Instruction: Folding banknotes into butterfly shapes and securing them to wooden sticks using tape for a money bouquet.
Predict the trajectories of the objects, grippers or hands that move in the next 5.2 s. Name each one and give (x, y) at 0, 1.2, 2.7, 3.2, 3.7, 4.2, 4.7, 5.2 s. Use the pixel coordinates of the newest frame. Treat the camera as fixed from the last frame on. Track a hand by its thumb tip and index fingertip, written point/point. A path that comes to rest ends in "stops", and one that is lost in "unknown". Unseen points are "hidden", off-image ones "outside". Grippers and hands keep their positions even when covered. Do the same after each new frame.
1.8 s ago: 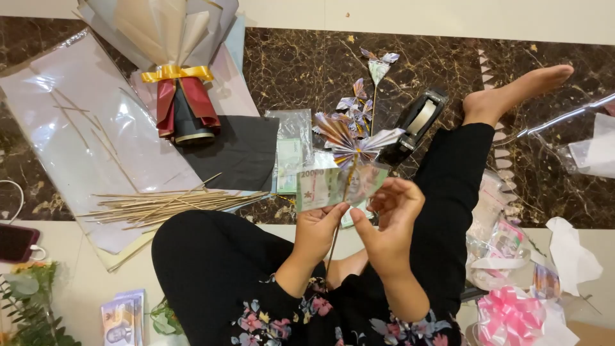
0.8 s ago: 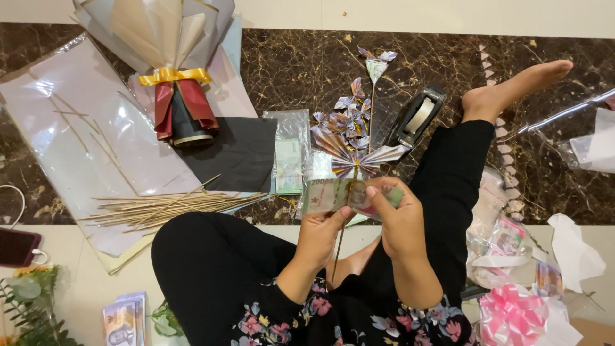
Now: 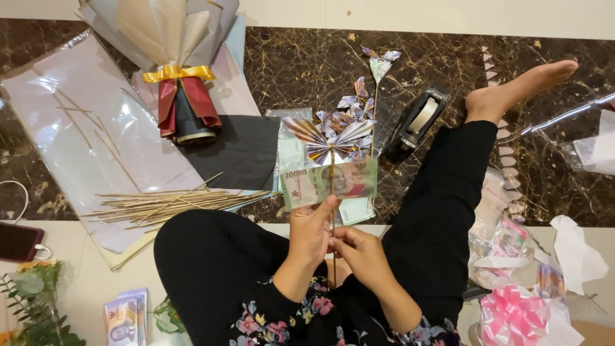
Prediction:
left hand: (332, 200)/(330, 190) (335, 203)/(340, 206) (338, 207)/(343, 203) (338, 207)/(341, 197) (338, 206)/(343, 200) (341, 201)/(342, 199) (341, 198)/(339, 188) (336, 201)/(333, 191)
right hand: (332, 244)/(327, 239) (333, 241)/(328, 237) (329, 249)/(327, 231) (334, 243)/(327, 235) (333, 242)/(328, 237) (346, 250)/(341, 227) (419, 153)/(423, 143) (408, 139)/(425, 134)

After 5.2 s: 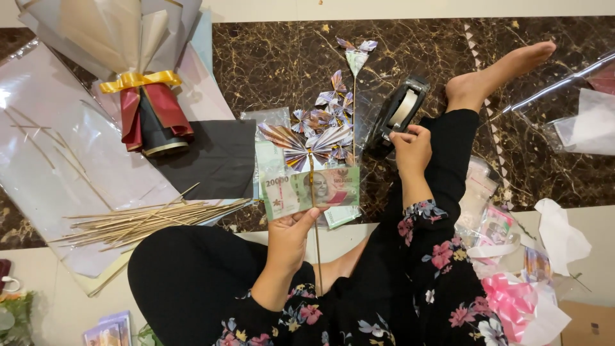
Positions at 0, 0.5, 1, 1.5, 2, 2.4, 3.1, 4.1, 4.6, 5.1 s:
green 20000 banknote: (310, 190) (312, 190) (315, 193) (318, 192) (318, 191) (309, 193) (318, 186) (308, 199) (305, 203) (304, 205)
folded banknote butterfly on a wooden stick: (309, 151) (311, 152) (315, 151) (316, 148) (317, 145) (304, 152) (331, 138) (344, 149) (343, 154) (341, 155)
left hand: (318, 209)/(315, 198) (319, 207)/(317, 196) (321, 210)/(319, 196) (323, 211)/(318, 195) (324, 213)/(317, 195) (316, 215)/(310, 196) (318, 207)/(319, 200) (327, 218)/(328, 208) (318, 216)/(323, 220) (311, 212)/(319, 221)
right hand: (392, 135)/(409, 128) (385, 152)/(404, 145) (387, 149)/(400, 145) (393, 156)/(401, 152) (389, 162)/(393, 160) (407, 218)/(408, 204) (367, 215)/(361, 210) (331, 198)/(335, 185) (325, 199)/(337, 186) (320, 197)/(344, 187)

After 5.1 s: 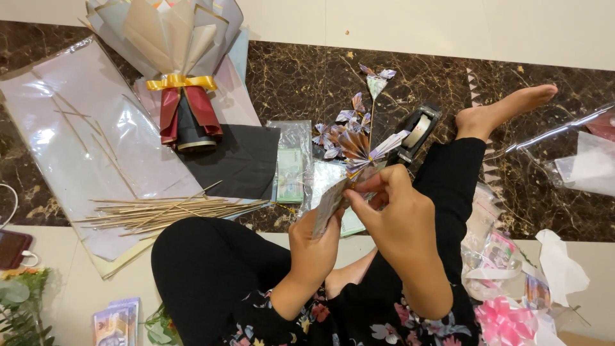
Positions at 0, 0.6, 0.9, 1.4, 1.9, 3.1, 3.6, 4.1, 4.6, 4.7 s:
green 20000 banknote: (332, 202) (346, 196) (345, 199) (346, 200) (345, 203) (346, 207) (344, 205) (344, 204) (337, 204) (337, 204)
folded banknote butterfly on a wooden stick: (369, 160) (351, 152) (353, 155) (353, 159) (353, 162) (361, 170) (351, 162) (357, 162) (343, 155) (343, 156)
left hand: (336, 210)/(343, 219) (349, 219)/(345, 199) (349, 220)/(342, 202) (342, 223)/(341, 206) (342, 221)/(342, 207) (345, 228)/(346, 214) (339, 228)/(338, 207) (343, 227)/(343, 209) (336, 230)/(335, 198) (337, 230)/(336, 199)
right hand: (348, 195)/(371, 187) (348, 212)/(402, 154) (351, 213)/(417, 153) (358, 203)/(403, 147) (352, 213)/(411, 162) (359, 213)/(381, 172) (367, 211)/(386, 166) (354, 214)/(378, 170) (399, 192)/(401, 173) (387, 201)/(375, 201)

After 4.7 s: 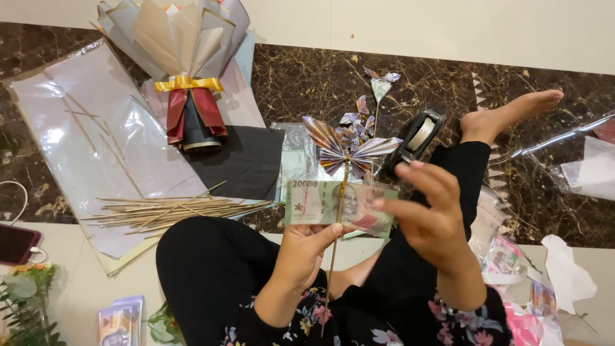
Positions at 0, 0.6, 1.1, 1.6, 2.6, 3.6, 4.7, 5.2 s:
green 20000 banknote: (340, 206) (332, 206) (331, 205) (337, 206) (325, 193) (342, 184) (340, 182) (343, 188)
folded banknote butterfly on a wooden stick: (347, 158) (364, 164) (362, 162) (365, 167) (341, 153) (340, 150) (342, 150) (350, 161)
left hand: (340, 232)/(339, 200) (347, 232)/(348, 212) (349, 229)/(349, 210) (350, 231)/(347, 215) (336, 224)/(336, 229) (337, 213)/(332, 193) stops
right hand: (390, 203)/(378, 203) (349, 206)/(361, 198) (342, 188)/(357, 169) (352, 196)/(358, 182) (300, 234)/(320, 212) (350, 192)/(350, 186) (350, 186)/(368, 171) (352, 194)/(368, 172)

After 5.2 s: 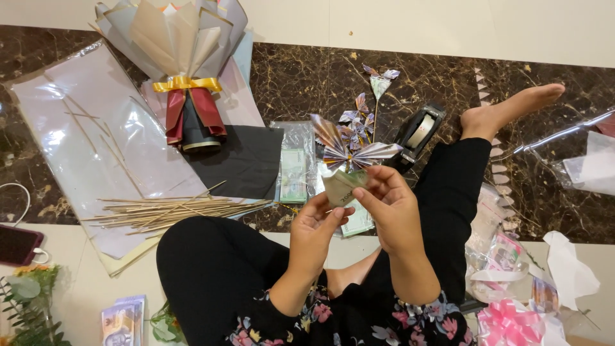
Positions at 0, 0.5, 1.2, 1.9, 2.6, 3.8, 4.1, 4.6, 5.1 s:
green 20000 banknote: (343, 186) (351, 196) (351, 226) (364, 202) (355, 192) (339, 191) (338, 189) (328, 181) (328, 182)
folded banknote butterfly on a wooden stick: (350, 159) (359, 170) (364, 216) (374, 175) (362, 160) (343, 159) (342, 157) (329, 153) (328, 152)
left hand: (341, 211)/(336, 191) (351, 217)/(349, 203) (349, 226)/(347, 205) (364, 233)/(360, 216) (358, 222)/(353, 206) (339, 214)/(340, 210) (338, 211)/(339, 207) (331, 206)/(331, 203) (330, 207)/(330, 203)
right hand: (352, 192)/(368, 170) (351, 198)/(369, 181) (361, 219)/(382, 197) (365, 200)/(388, 184) (368, 195)/(379, 175) (412, 163)/(410, 156) (406, 154)/(416, 146) (406, 157)/(423, 156) (401, 164)/(415, 166)

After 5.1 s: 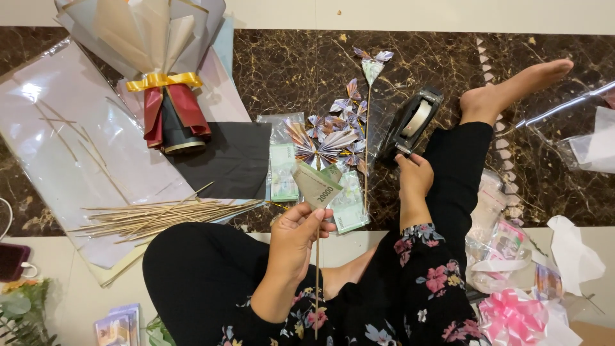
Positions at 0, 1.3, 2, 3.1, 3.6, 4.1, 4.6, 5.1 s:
green 20000 banknote: (318, 184) (312, 190) (313, 192) (328, 201) (337, 205) (345, 204) (334, 199) (341, 202)
folded banknote butterfly on a wooden stick: (317, 152) (308, 154) (310, 155) (329, 163) (339, 166) (352, 168) (334, 159) (349, 171)
left hand: (321, 211)/(321, 206) (317, 221)/(321, 214) (319, 223)/(323, 216) (330, 233)/(334, 222) (336, 237)/(340, 224) (336, 239)/(343, 225) (335, 236)/(336, 218) (336, 236)/(339, 224)
right hand: (399, 156)/(414, 156) (356, 199)/(351, 199) (343, 203)/(345, 190) (351, 209)/(360, 183) (360, 216)/(372, 201) (372, 222)/(378, 213) (367, 220)/(357, 176) (346, 214)/(354, 164)

